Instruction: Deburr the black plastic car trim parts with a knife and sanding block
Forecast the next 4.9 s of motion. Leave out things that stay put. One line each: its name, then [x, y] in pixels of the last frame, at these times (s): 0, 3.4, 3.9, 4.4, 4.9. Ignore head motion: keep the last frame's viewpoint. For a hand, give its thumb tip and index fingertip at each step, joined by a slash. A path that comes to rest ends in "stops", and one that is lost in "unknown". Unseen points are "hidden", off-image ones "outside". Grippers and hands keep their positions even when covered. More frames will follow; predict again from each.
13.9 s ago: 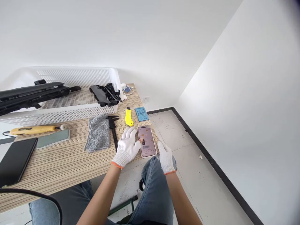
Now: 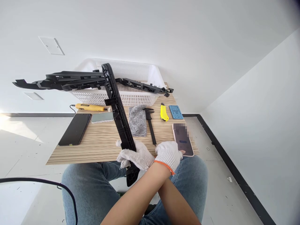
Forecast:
long black plastic car trim part: [121, 121] hidden hidden [130, 152] [126, 155]
left hand: [185, 151]/[174, 151] [183, 151]/[174, 150] [184, 150]/[173, 150] [125, 152]/[124, 146] [132, 134]/[127, 134]

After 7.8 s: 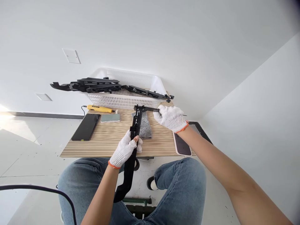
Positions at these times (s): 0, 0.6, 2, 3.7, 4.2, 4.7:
long black plastic car trim part: [131, 150] [132, 149] [133, 138] [129, 138] [130, 137] [131, 137]
black caliper: [156, 110] [152, 117] [130, 118] [131, 130] [146, 135] [159, 140]
left hand: [140, 135]/[138, 137] [140, 135]/[138, 137] [138, 141]/[137, 136] [134, 143]/[132, 138] unknown
right hand: [155, 111]/[160, 112] [151, 119]/[153, 106] [127, 121]/[130, 110] [142, 130]/[145, 128] unknown

